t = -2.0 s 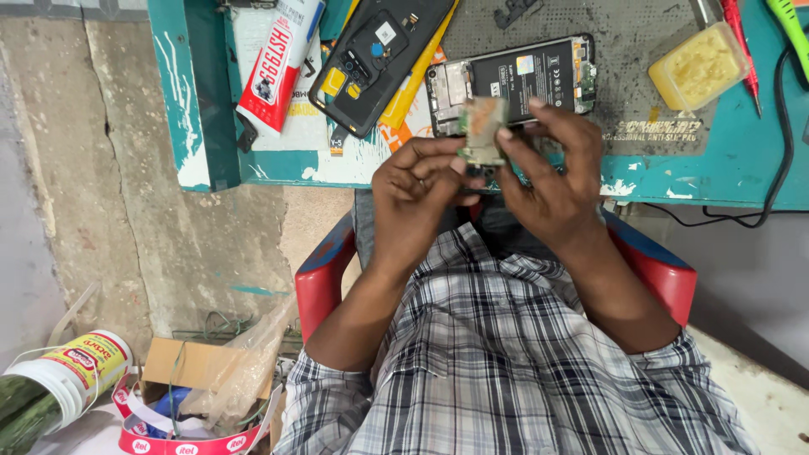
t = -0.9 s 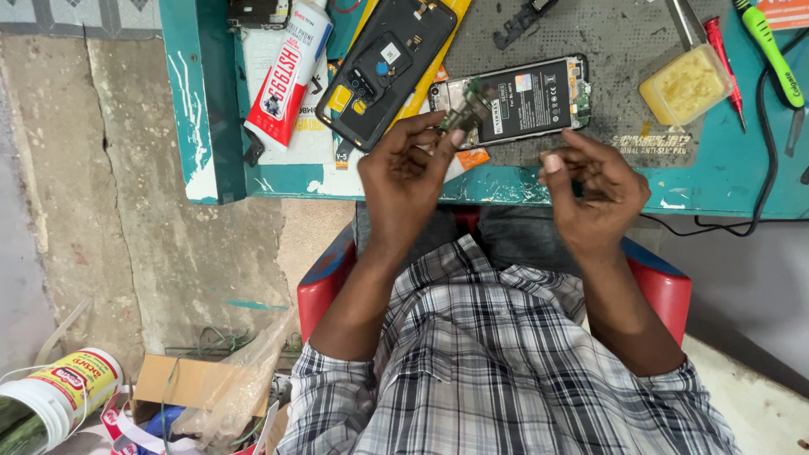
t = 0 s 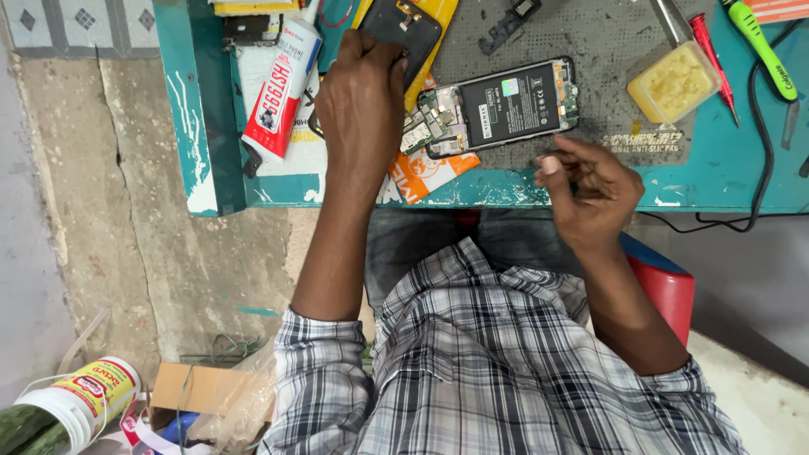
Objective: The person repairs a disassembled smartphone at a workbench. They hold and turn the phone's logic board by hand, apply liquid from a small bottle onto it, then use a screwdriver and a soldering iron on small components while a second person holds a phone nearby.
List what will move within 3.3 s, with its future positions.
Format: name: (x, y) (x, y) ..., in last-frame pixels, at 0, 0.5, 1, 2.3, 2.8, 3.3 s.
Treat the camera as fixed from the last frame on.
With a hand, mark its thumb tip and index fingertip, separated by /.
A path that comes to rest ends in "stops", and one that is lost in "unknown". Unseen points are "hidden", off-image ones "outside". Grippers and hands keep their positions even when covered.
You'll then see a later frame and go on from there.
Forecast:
tiny phone component with flex connector: hidden (543, 162) hidden (459, 128) (480, 155) (539, 195)
dark brown bottle: hidden hidden outside (800, 83) (744, 118) outside
left hand: (399, 62)/(397, 52) (382, 42)/(380, 37) (433, 111)/(426, 111) (455, 141)/(457, 122) (468, 160)/(464, 135) (526, 198)/(496, 166)
right hand: (546, 154)/(558, 130) (554, 154)/(563, 131) outside outside (664, 140)/outside (742, 142)/(733, 135)

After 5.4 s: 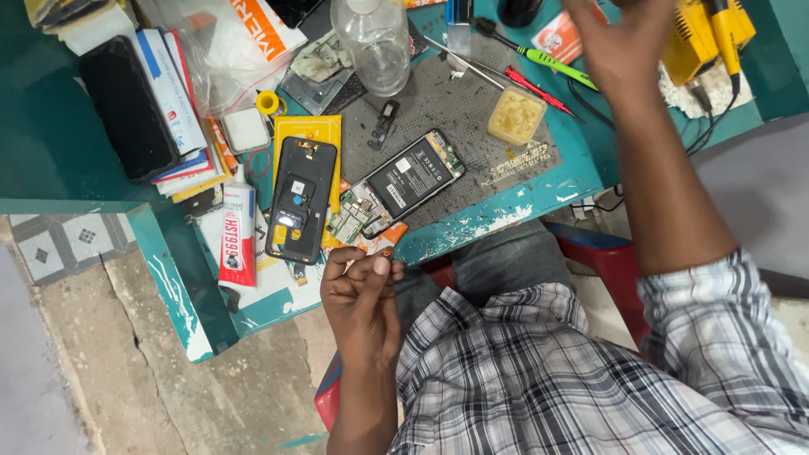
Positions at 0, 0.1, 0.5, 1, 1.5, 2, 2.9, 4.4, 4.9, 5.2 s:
tiny phone component with flex connector: (386, 253) (381, 254) (383, 259) (383, 246) (395, 226) (394, 225) (383, 231) hidden hidden hidden
green-handled brush: (544, 58) (544, 58) (544, 58) (532, 53) (449, 241) (454, 234) (465, 199) (567, 85) stops
yellow-handled soldering iron: (723, 32) (723, 32) (723, 32) hidden hidden hidden hidden hidden (498, 272) (453, 301)
left hand: (380, 263)/(360, 253) (376, 265)/(357, 254) (377, 270)/(360, 261) (377, 258)/(360, 253) (394, 235)/(368, 237) (392, 239)/(364, 244) (377, 250)/(352, 254) (409, 192)/(400, 166) (482, 276)/(483, 258) (433, 282)/(451, 279)

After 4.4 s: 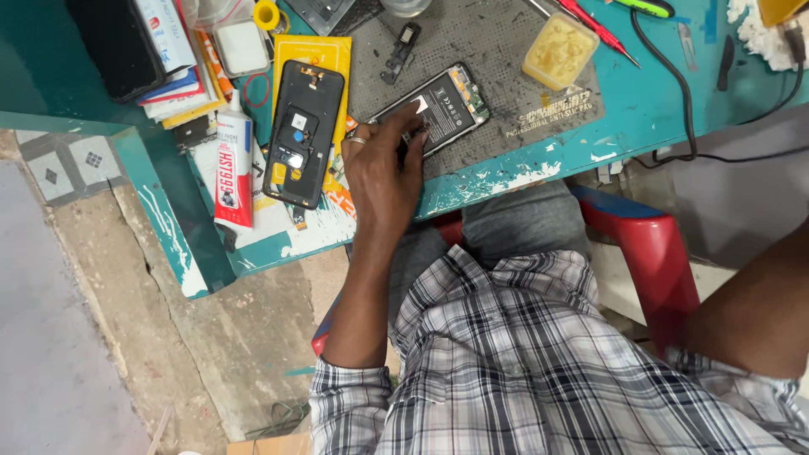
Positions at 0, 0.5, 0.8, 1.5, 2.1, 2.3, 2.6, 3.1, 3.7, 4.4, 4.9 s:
yellow-handled soldering iron: hidden (511, 235) (458, 261) (447, 260) (465, 262) (458, 267) (456, 265) (457, 256) (457, 264) (450, 262) (453, 251)
thin metal blade: (686, 45) (686, 45) (686, 45) (673, 43) (528, 176) (512, 188) (493, 197) (492, 196) (497, 196) (494, 196) (504, 178)
left hand: (423, 137)/(415, 104) (495, 238)/(498, 217) (440, 238)/(460, 237) (462, 245)/(464, 241) (470, 252)/(469, 253) (466, 254)/(457, 255) (463, 253)/(456, 254) (455, 249)/(460, 251) (455, 263)/(448, 245) (452, 253)/(448, 242) (442, 245)/(450, 258)
right hand: (785, 100)/(796, 87) (519, 249)/(532, 237) (701, 77)/(709, 67) (687, 45)/(696, 37) (538, 185)/(536, 175) (528, 193)/(524, 179) (508, 198)/(507, 191) (507, 202)/(504, 192) (508, 200)/(503, 187) stops

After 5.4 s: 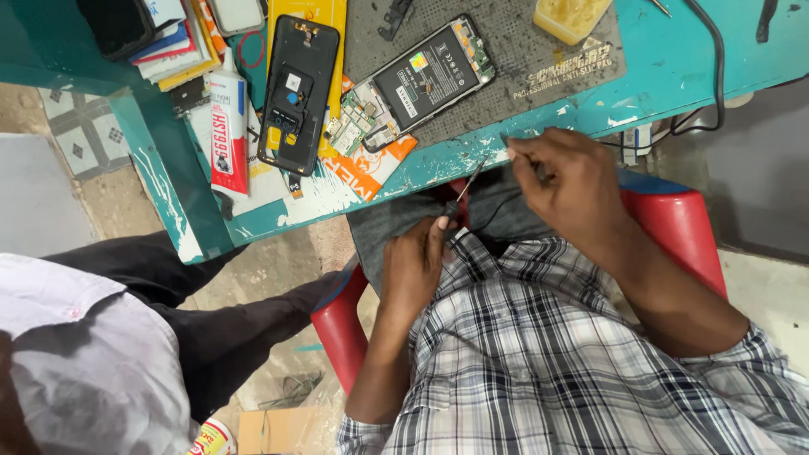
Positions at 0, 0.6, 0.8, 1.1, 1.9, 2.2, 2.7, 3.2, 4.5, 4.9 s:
yellow-handled soldering iron: (447, 220) (447, 221) (444, 228) (442, 221) (568, 183) (626, 151) (624, 145) (633, 120) (653, 138) (635, 141)
thin metal blade: (506, 140) (495, 160) hidden hidden hidden hidden outside stops
left hand: (443, 218)/(451, 228) (452, 229)/(442, 210) (451, 230)/(442, 211) (451, 230)/(445, 220) (517, 193)/(516, 160) (411, 100)/(407, 84) (422, 95)/(416, 88) (412, 116)/(408, 111) unknown
right hand: (510, 164)/(507, 154) (515, 160)/(513, 151) (609, 86)/(617, 86) (655, 23)/(677, 10) (604, 185)/(593, 148) (668, 170)/(640, 122) (664, 168)/(639, 120) (653, 161)/(638, 119) (643, 126)/(660, 94) (638, 142)/(627, 128)

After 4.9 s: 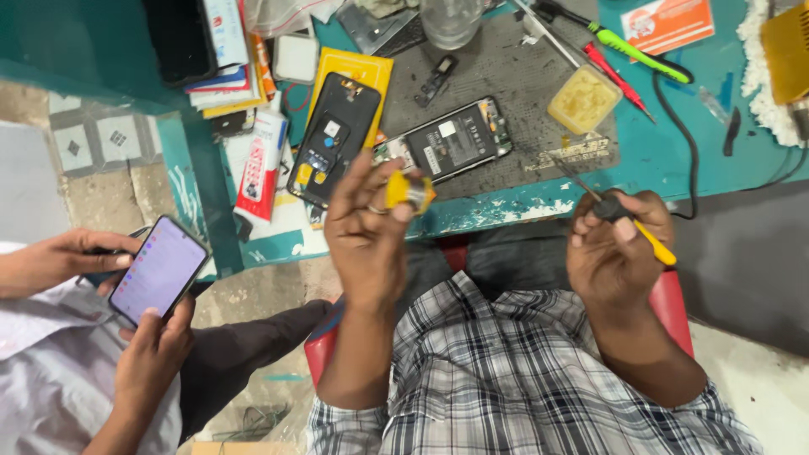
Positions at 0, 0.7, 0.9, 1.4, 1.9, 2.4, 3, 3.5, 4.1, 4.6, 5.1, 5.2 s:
yellow-handled soldering iron: (628, 224) (594, 267) (587, 272) (589, 283) (586, 285) (586, 287) (587, 286) (586, 287) (588, 287) (629, 255) (634, 243) (633, 245)
yellow solder wire spool: (408, 191) (430, 202) (437, 217) (447, 230) (451, 232) (450, 233) (451, 233) (450, 232) (451, 232) (393, 127) (404, 100) (404, 103)
left hand: (408, 204)/(368, 156) (438, 219)/(393, 194) (448, 238)/(400, 217) (459, 250)/(411, 239) (460, 253)/(417, 243) (460, 255)/(419, 245) (459, 253)/(419, 244) (458, 253)/(418, 245) (459, 253)/(419, 245) (398, 144)/(365, 120) (406, 114)/(379, 54) (405, 117)/(381, 57)
right hand: (631, 225)/(621, 212) (580, 262)/(582, 245) (573, 271)/(579, 252) (571, 289)/(582, 262) (565, 292)/(581, 266) (568, 294)/(584, 268) (568, 295)/(586, 268) (569, 294)/(585, 267) (570, 296)/(586, 269) (626, 259)/(623, 236) (635, 253)/(634, 235) (634, 254)/(633, 236)

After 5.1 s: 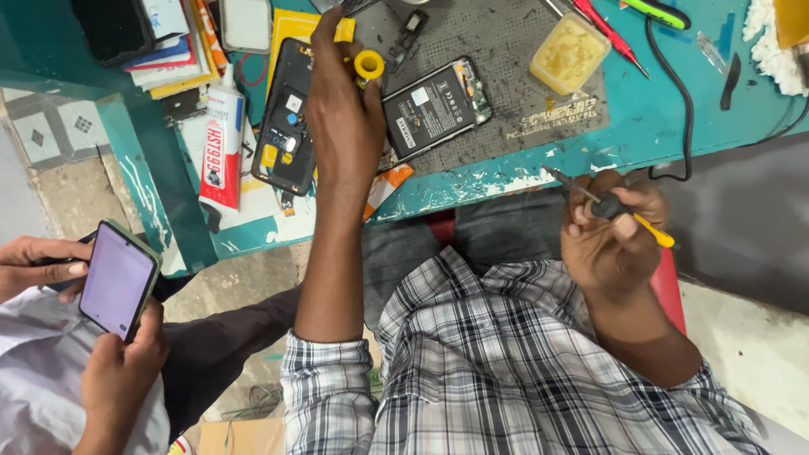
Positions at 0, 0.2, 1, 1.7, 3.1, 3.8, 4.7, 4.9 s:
tiny phone component with flex connector: hidden hidden hidden (458, 199) (472, 258) (467, 274) stops
yellow-handled soldering iron: (623, 212) (622, 214) (676, 193) (708, 286) (664, 315) (610, 318) (608, 316) (608, 310)
yellow solder wire spool: (369, 66) (369, 70) (368, 83) stops
left hand: (373, 82)/(334, 13) (373, 85)/(336, 16) (410, 128)/(408, 117) (441, 211)/(432, 191) (467, 268)/(448, 280) (463, 278)/(434, 304) (462, 282)/(441, 306) (461, 284)/(440, 309)
right hand: (624, 223)/(624, 204) (623, 224)/(623, 205) (710, 199)/(675, 198) (700, 305)/(695, 262) (624, 312)/(687, 285) (561, 315)/(595, 315) (558, 305)/(591, 316) (564, 296)/(595, 309)

